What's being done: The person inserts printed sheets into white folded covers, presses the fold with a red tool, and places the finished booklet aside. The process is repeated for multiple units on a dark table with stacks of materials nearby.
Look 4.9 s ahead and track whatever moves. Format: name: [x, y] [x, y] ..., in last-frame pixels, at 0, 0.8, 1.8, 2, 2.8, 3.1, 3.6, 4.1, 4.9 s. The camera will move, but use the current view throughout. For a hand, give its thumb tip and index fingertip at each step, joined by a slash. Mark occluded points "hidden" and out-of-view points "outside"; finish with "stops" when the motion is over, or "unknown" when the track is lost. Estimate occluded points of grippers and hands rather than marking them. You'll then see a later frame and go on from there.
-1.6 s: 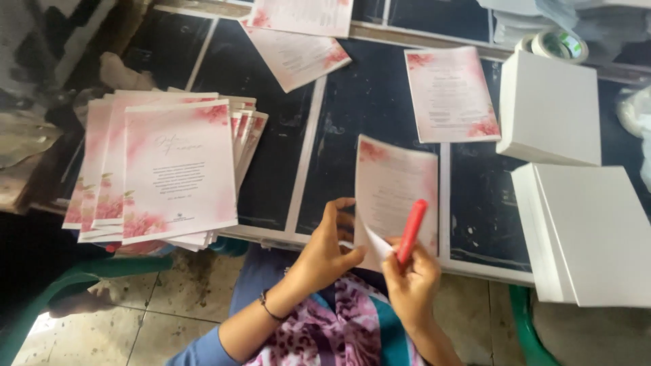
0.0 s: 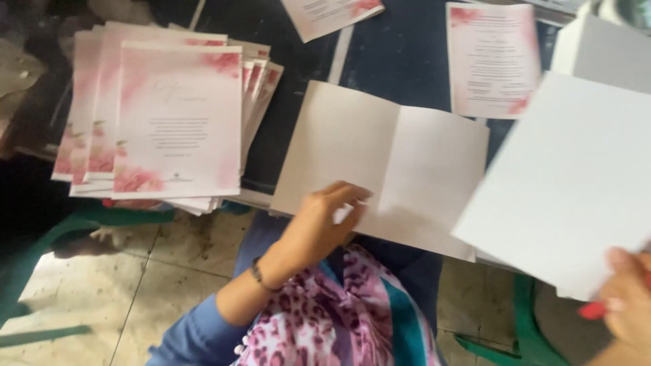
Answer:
red stick-shaped folding tool: [594, 310] [524, 215] [508, 201] [477, 192] [446, 209] [481, 190] [397, 102] [448, 119] [460, 150]
pink floral folded cover: [384, 168] [382, 171] [387, 186] [364, 175] [408, 177] [407, 177] [405, 173] stops
white insert sheet: [565, 185] [452, 175] [439, 197] [413, 189] hidden hidden hidden hidden hidden
left hand: [363, 207]/[371, 194] [375, 216]/[375, 202] [316, 246]/[325, 239] [316, 207]/[322, 195] [417, 232]/[427, 186] [414, 248]/[431, 203] [414, 277]/[445, 261] [414, 281]/[444, 262] [442, 247]/[449, 182]
right hand: [590, 247]/[619, 227] [481, 216]/[499, 206] [474, 231]/[494, 213] [447, 221]/[468, 210] [429, 244]/[447, 215] [487, 218]/[486, 200] [414, 132]/[410, 124] [455, 142]/[443, 119] [467, 178]/[472, 160]

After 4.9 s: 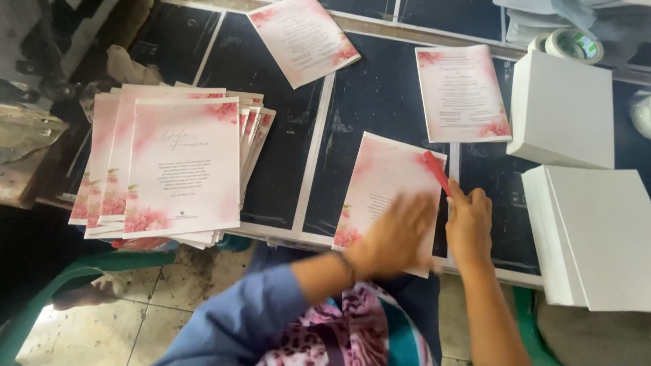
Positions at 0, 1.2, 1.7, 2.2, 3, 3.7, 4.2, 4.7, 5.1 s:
red stick-shaped folding tool: [440, 177] [434, 117] [435, 115] [348, 187] [487, 245] outside [525, 220] [507, 216] [479, 201]
pink floral folded cover: [390, 201] [166, 157] [179, 157] [173, 160] stops
pink floral folded cover: [463, 94] [463, 94] [465, 92] [386, 172] [379, 197] [387, 195] [371, 200] [370, 196] [376, 195]
white insert sheet: [604, 239] [604, 239] [604, 239] [604, 239] [604, 239] outside [437, 200] [426, 199] [425, 203]
left hand: [434, 268]/[434, 206] [168, 170]/[144, 111] [219, 130]/[178, 82] [341, 221]/[339, 189] [278, 233]/[293, 215] [310, 224]/[312, 206] [373, 241]/[376, 224] [366, 239]/[371, 226] [366, 245]/[373, 230]
right hand: [450, 202]/[452, 185] [440, 138]/[444, 138] [443, 140]/[446, 138] [358, 213]/[366, 213] [483, 267]/[501, 282] outside [479, 226]/[493, 215] [468, 223]/[480, 214] [457, 228]/[472, 217]

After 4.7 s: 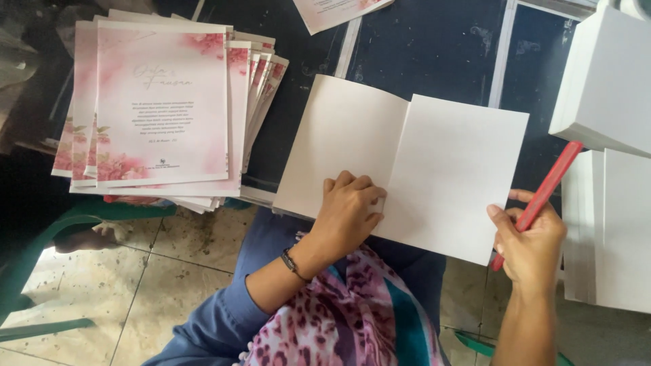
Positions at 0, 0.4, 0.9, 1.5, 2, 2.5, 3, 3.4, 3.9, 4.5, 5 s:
red stick-shaped folding tool: [539, 203] [506, 182] [495, 185] [474, 199] [516, 172] [407, 91] [432, 144] [472, 122] [471, 123] [471, 123] [542, 117]
pink floral folded cover: [387, 168] [389, 167] [386, 174] [422, 170] [419, 166] [423, 167] [421, 168] [419, 171] [416, 173] [414, 172] [404, 143]
left hand: [376, 213]/[382, 200] [375, 220]/[384, 205] [319, 243]/[323, 224] [425, 227]/[426, 174] [422, 295]/[449, 250] [418, 272]/[445, 258] [420, 275]/[446, 260] [419, 250]/[438, 212] [429, 275]/[461, 228] [442, 252]/[444, 185] [332, 190]/[358, 177]
right hand: [492, 206]/[507, 198] [475, 209]/[494, 198] [471, 211]/[492, 199] [451, 233]/[479, 204] [512, 204]/[511, 182] [427, 122]/[422, 116] [444, 168]/[437, 153] [484, 150]/[485, 128] [486, 153]/[485, 127] [483, 155]/[481, 127] [530, 143]/[558, 136]

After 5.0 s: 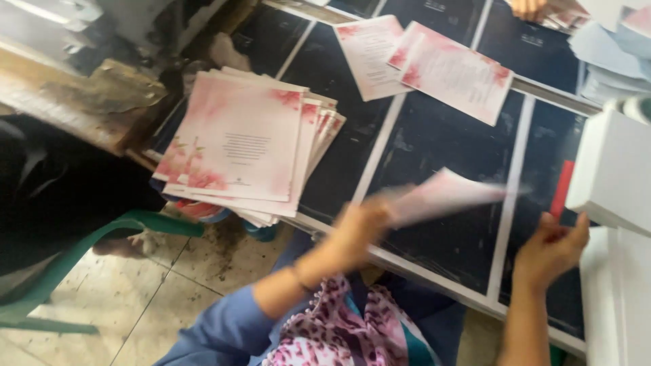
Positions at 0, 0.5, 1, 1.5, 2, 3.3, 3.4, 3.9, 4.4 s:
red stick-shaped folding tool: [560, 193] [432, 121] [362, 67] [356, 184] [559, 268] [650, 353] [615, 305] [568, 274] [532, 253]
pink floral folded cover: [437, 198] [242, 134] stops
pink floral folded cover: [371, 58] [371, 58] [372, 44] [349, 161] [441, 199] [443, 212] [436, 211] stops
white insert sheet: hidden hidden hidden hidden hidden [575, 250] [538, 243] [490, 235] [471, 239]
left hand: [375, 227]/[400, 218] [271, 197]/[274, 166] [242, 192]/[246, 173] [348, 209]/[344, 194] [339, 217]/[340, 209] [442, 247]/[445, 230] [446, 258]/[444, 238] [421, 258]/[418, 249] [416, 260]/[424, 244]
right hand: [550, 214]/[575, 211] [423, 140]/[433, 142] [381, 80]/[385, 79] [366, 206]/[372, 214] [528, 289]/[528, 292] [619, 338]/[615, 321] [554, 293]/[581, 280] [521, 271]/[541, 264] [501, 271]/[522, 265]

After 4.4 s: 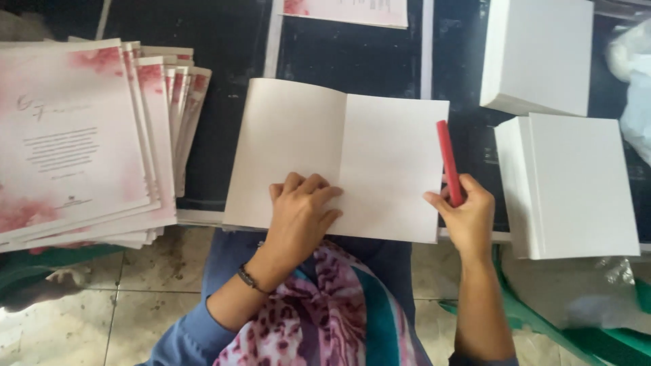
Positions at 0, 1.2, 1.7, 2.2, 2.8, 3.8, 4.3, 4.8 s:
red stick-shaped folding tool: [450, 166] [438, 186] [426, 189] [300, 201] [401, 103] [452, 136] [461, 147] [484, 142]
pink floral folded cover: [338, 161] [376, 164] [376, 164] [370, 159] [367, 159] [364, 171] [298, 129] [203, 136]
left hand: [336, 215]/[339, 196] [379, 215]/[378, 167] [382, 218]/[380, 167] [385, 275]/[393, 257] [380, 274]/[411, 241] [384, 247]/[395, 207] [261, 185]/[268, 169] unknown
right hand: [425, 194]/[443, 181] [411, 216]/[432, 179] [405, 222]/[416, 200] [319, 195]/[350, 208] [425, 133]/[412, 108] [450, 135]/[448, 139] [469, 166]/[480, 163] [466, 159]/[491, 142]

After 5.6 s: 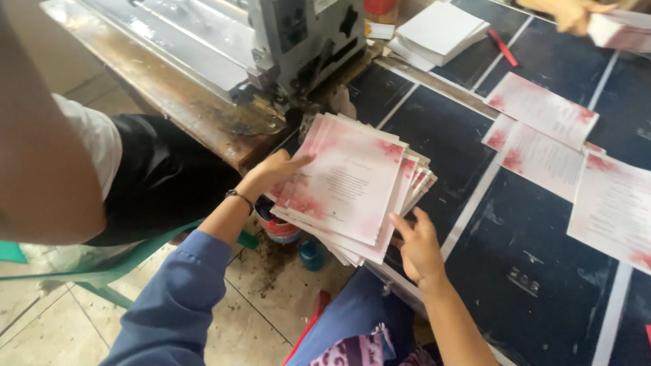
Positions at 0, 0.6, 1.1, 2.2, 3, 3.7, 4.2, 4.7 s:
pink floral folded cover: [341, 178] [359, 182] [419, 184] hidden hidden hidden hidden hidden
stack of pink floral booklets: [349, 188] [363, 195] [413, 193] [525, 236] [507, 226] [504, 241] [491, 236] [509, 244]
left hand: [310, 160]/[292, 172] [334, 175]/[325, 194] [369, 213]/[375, 173] [489, 273]/[576, 219] [479, 266]/[547, 185] [455, 257]/[523, 192] [454, 261]/[520, 179] [464, 256]/[496, 194]
right hand: [386, 213]/[405, 204] [408, 202]/[406, 213] [433, 251]/[458, 221] [556, 317]/outside [511, 298]/[598, 219] [492, 271]/[585, 183] [493, 282]/[596, 180] [579, 269]/outside

